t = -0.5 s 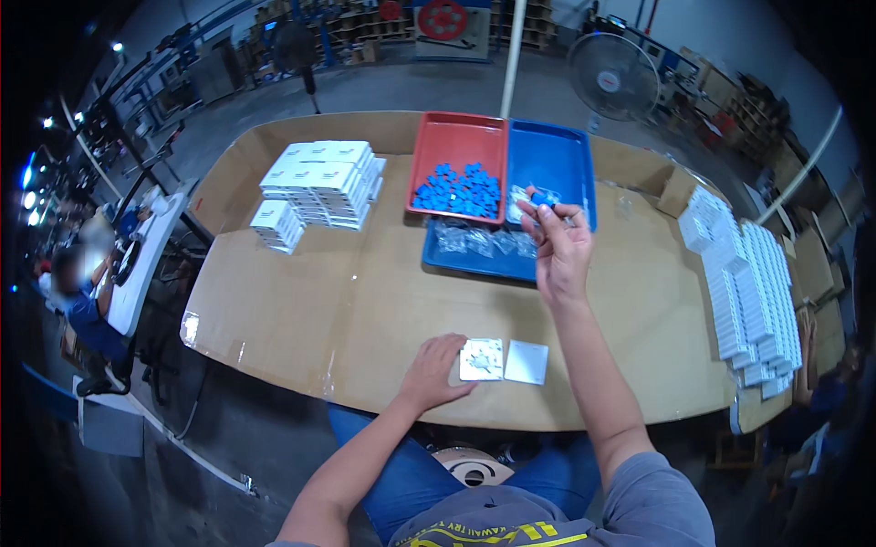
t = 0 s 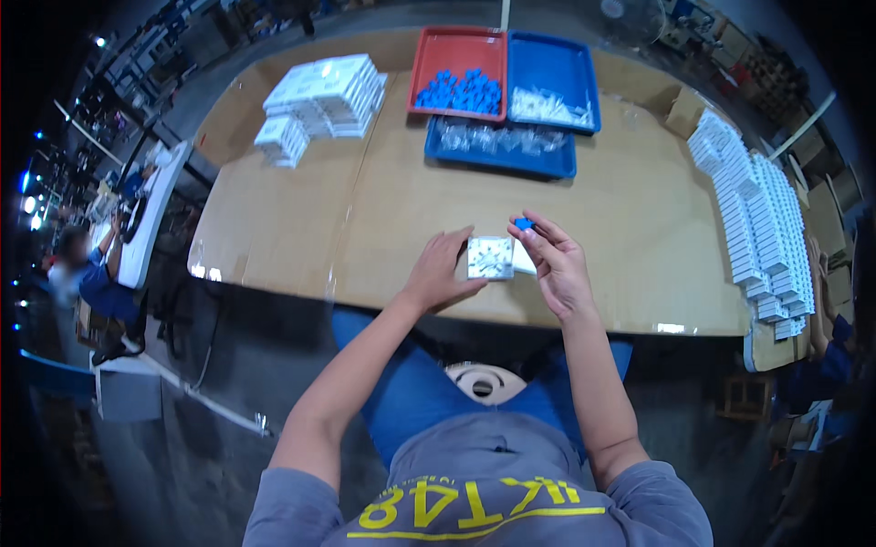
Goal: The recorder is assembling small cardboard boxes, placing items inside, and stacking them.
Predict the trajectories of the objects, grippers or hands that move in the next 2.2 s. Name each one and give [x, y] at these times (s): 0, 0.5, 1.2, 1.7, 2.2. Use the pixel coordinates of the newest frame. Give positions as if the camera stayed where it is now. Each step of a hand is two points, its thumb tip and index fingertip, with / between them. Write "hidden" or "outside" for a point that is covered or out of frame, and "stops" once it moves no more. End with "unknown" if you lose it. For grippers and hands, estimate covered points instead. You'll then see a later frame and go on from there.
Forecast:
small open white cardboard box: [490, 257] [481, 285] stops
small blue plastic piece: [523, 223] [481, 269] stops
left hand: [480, 281]/[468, 231] [482, 306]/[464, 251] stops
right hand: [530, 233]/[523, 214] [487, 276]/[489, 258] [482, 275]/[477, 260] [481, 277]/[476, 264] [473, 288]/[477, 265]

